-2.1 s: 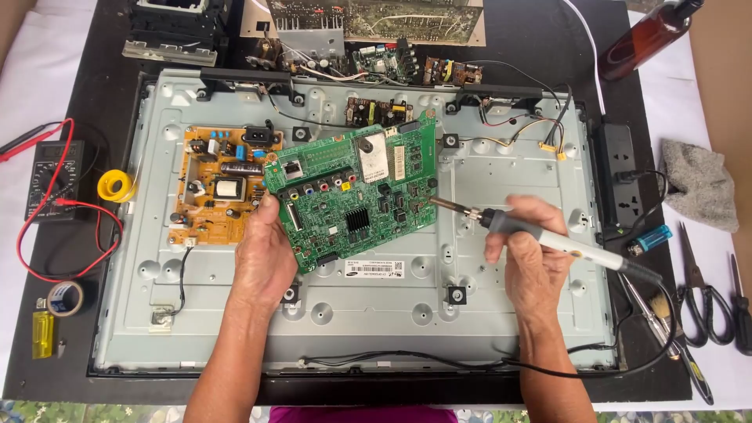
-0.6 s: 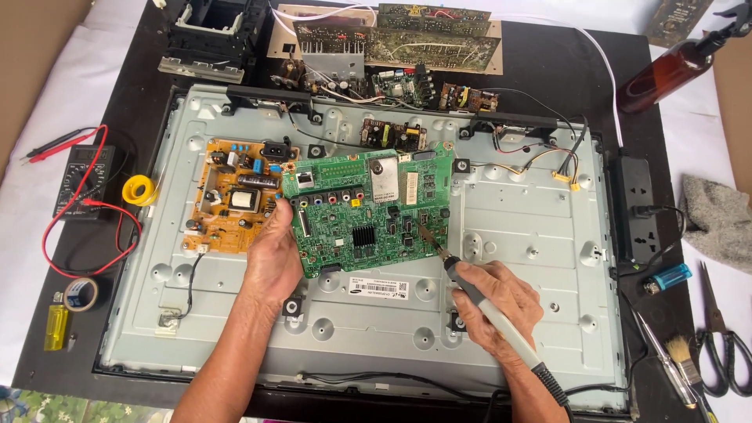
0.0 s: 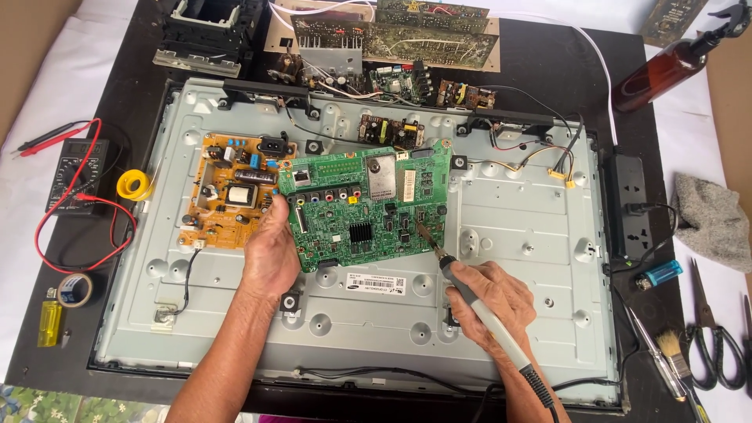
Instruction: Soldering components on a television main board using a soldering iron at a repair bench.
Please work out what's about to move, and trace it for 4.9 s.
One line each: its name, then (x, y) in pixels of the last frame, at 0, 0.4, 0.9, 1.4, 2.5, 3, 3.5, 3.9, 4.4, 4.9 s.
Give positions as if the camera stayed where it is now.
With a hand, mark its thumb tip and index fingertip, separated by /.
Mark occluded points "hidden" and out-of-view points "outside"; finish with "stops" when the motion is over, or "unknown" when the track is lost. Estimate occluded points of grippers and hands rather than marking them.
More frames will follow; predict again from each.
right hand: (449, 286)/(459, 264) (447, 289)/(457, 271) (443, 289)/(452, 269) (445, 289)/(449, 270) (444, 286)/(446, 266) (445, 284)/(447, 264) (442, 283)/(445, 264) (440, 284)/(444, 264) (438, 284)/(441, 265) (435, 286)/(436, 266)

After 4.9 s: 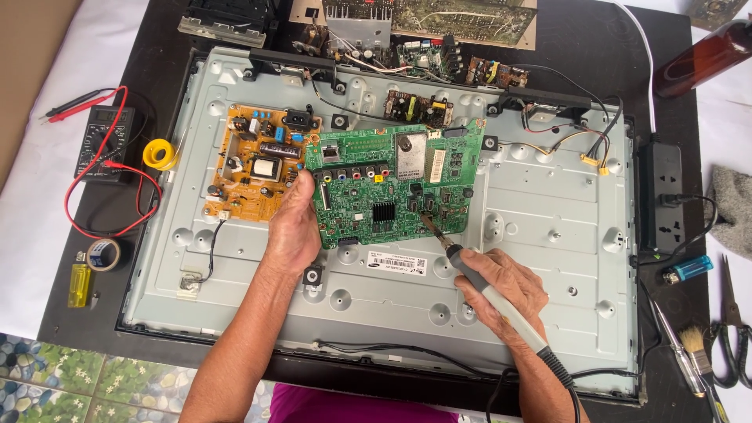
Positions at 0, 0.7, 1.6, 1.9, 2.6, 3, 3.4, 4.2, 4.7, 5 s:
green television main board: (392, 184) (393, 184) (394, 186) (394, 185) (394, 186) (392, 186) (391, 186) (406, 179) (416, 173) (415, 172)
gray and white soldering iron: (498, 300) (498, 299) (496, 301) (496, 300) (494, 303) (493, 302) (499, 305) (539, 316) (575, 305) (563, 304)
left hand: (300, 176)/(313, 161) (305, 181)/(316, 166) (300, 176)/(312, 160) (300, 176)/(311, 162) (299, 179)/(313, 165) (299, 177)/(311, 162) (296, 179)/(316, 165) (321, 181)/(328, 155) (334, 168)/(342, 146) (333, 157)/(339, 137)
right hand: (459, 274)/(462, 254) (456, 277)/(468, 255) (458, 276)/(460, 254) (457, 276)/(459, 254) (455, 278)/(457, 257) (457, 278)/(459, 257) (462, 277)/(464, 255) (499, 285)/(504, 266) (534, 278)/(534, 267) (520, 272)/(528, 267)

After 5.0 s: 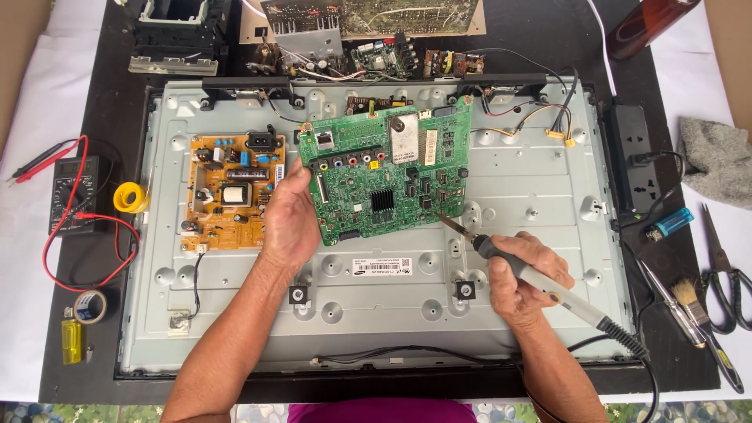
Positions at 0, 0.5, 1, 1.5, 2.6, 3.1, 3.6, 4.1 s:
gray and white soldering iron: (541, 281) (520, 288) (509, 285) stops
left hand: (301, 171)/(305, 150) (303, 170)/(309, 159) (310, 173)/(313, 160) (308, 176)/(313, 163) (307, 180)/(316, 171) stops
right hand: (495, 256)/(503, 250) (478, 258)/(486, 258) (470, 257)/(477, 253) (467, 257)/(473, 252) (465, 268)/(471, 246) stops

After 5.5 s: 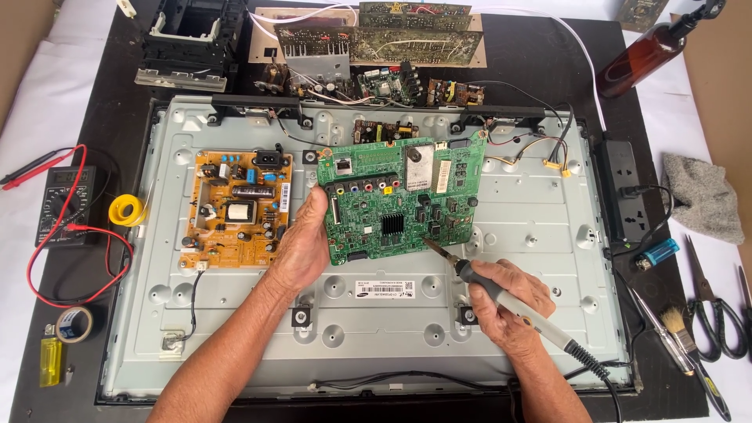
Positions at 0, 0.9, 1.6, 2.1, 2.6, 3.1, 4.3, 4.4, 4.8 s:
left hand: (317, 196)/(326, 181) (329, 212)/(332, 191) (329, 211)/(331, 184) (323, 219)/(322, 182) (331, 209)/(316, 181) stops

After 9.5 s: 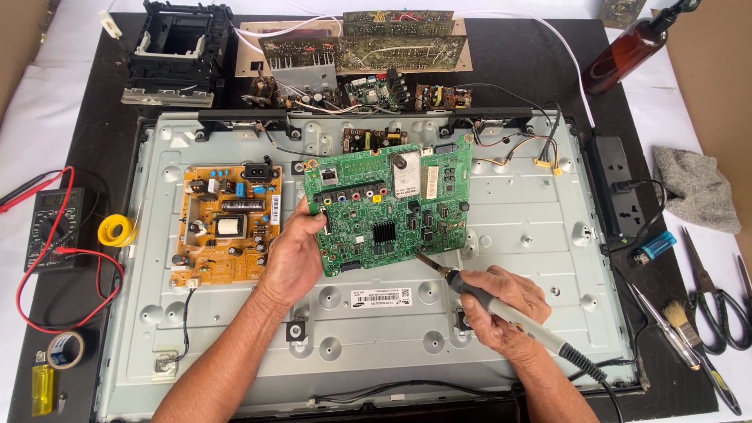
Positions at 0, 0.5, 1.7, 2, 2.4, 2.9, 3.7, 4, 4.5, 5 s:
gray and white soldering iron: (508, 314) (518, 313) (514, 314) (514, 314) (514, 314) (513, 315) (514, 320) (499, 331) (491, 340) (503, 333)
left hand: (321, 224)/(309, 195) (321, 223)/(319, 196) (319, 223)/(317, 200) (320, 223)/(318, 202) (321, 224)/(309, 196) (320, 223)/(313, 224) (319, 223)/(314, 208) (320, 224)/(307, 195) stops
right hand: (468, 293)/(471, 274) (479, 290)/(480, 274) (476, 290)/(475, 276) (476, 290)/(474, 274) (473, 294)/(473, 277) (474, 295)/(474, 276) (475, 296)/(474, 280) (463, 307)/(464, 288) (457, 309)/(458, 292) (468, 307)/(472, 287)

